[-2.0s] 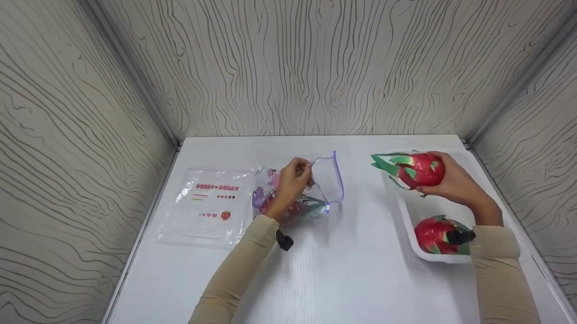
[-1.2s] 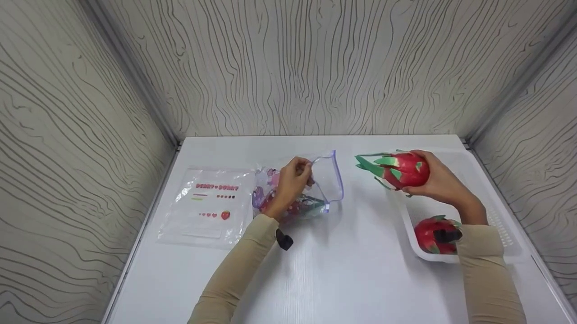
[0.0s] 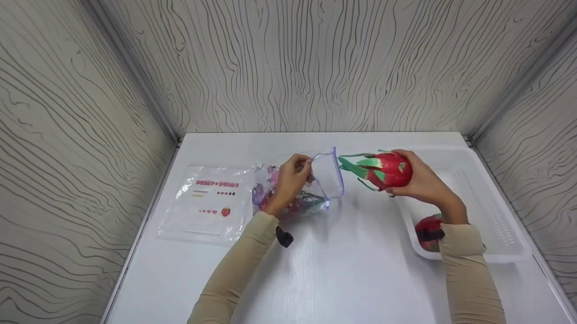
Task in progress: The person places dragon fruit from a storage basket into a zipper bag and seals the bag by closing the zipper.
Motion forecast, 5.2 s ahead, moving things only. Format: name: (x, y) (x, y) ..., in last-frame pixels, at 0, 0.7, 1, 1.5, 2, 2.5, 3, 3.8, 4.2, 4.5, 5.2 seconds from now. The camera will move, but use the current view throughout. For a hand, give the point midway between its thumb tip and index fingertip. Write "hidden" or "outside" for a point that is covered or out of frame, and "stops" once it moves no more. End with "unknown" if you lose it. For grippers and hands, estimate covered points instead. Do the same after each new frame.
red dragon fruit with green leaves: (385, 171) (375, 170) (370, 171) (363, 171) (356, 170) (349, 170) (344, 170) (336, 171) (335, 171) stops
right hand: (396, 179) (385, 179) (380, 179) (374, 179) (367, 179) (359, 179) (352, 179) (345, 179) (342, 179) (339, 179) (335, 178)

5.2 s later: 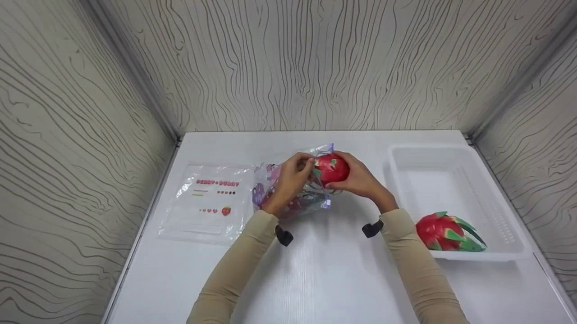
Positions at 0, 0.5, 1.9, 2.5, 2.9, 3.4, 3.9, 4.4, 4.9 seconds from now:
right hand: (335, 177) (333, 178) (327, 179) (326, 178) (325, 177) (324, 177) (323, 179) (322, 181) (328, 182)

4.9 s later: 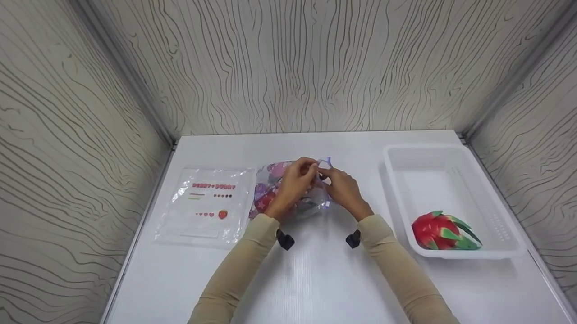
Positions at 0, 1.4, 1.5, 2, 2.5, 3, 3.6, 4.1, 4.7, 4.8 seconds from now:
printed clear bag with purple zipper: (293, 187) (295, 192) (295, 192) (297, 193) (297, 194) (297, 194) (298, 194) (299, 195) (303, 192) (305, 192)
right hand: (325, 184) (340, 214) (341, 219) (337, 228) (338, 232) (339, 234) (340, 235) (341, 235) (347, 226) (350, 223)

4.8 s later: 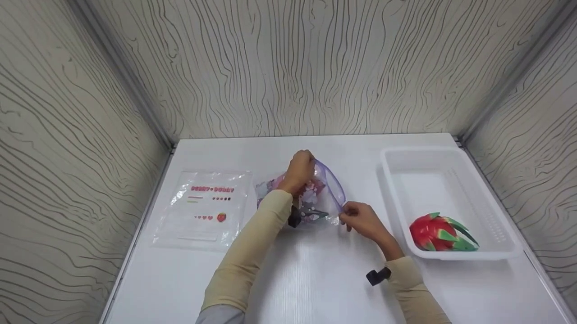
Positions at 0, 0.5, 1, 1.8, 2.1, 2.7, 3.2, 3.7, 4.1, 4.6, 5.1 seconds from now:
red dragon fruit with green leaves: (313, 186) (309, 182) (302, 182) (300, 184) (299, 183) (300, 186) stops
printed clear bag with purple zipper: (303, 194) (307, 198) (309, 197) (314, 193) (316, 189) stops
left hand: (321, 169) (314, 160) (298, 155) (285, 154) (278, 158) (274, 165) (276, 163) (278, 163) (279, 162) (282, 149) (329, 139)
right hand: (348, 225) (356, 208) (359, 193) (368, 176) (372, 171) (370, 163) (372, 165) stops

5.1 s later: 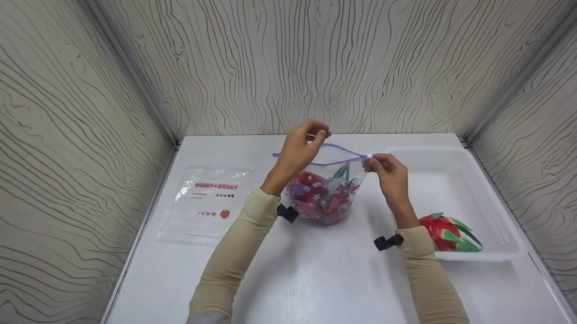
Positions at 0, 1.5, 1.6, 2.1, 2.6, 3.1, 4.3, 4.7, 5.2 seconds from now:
left hand: (333, 139) (377, 159) (377, 160) (376, 164) (375, 165) (373, 167) (363, 164) stops

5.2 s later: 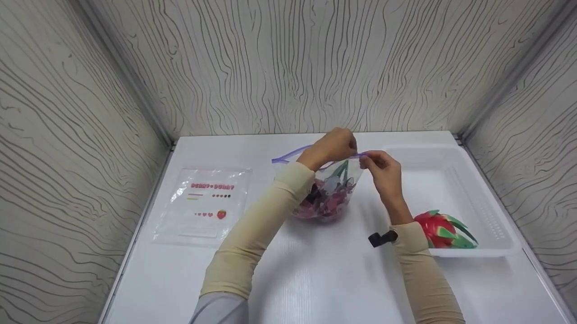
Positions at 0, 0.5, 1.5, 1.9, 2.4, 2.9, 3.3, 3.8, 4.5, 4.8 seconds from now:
left hand: (361, 161) (360, 162) (353, 164) (349, 166) (343, 165) (336, 163) (328, 162) (323, 161) (317, 162) (314, 162)

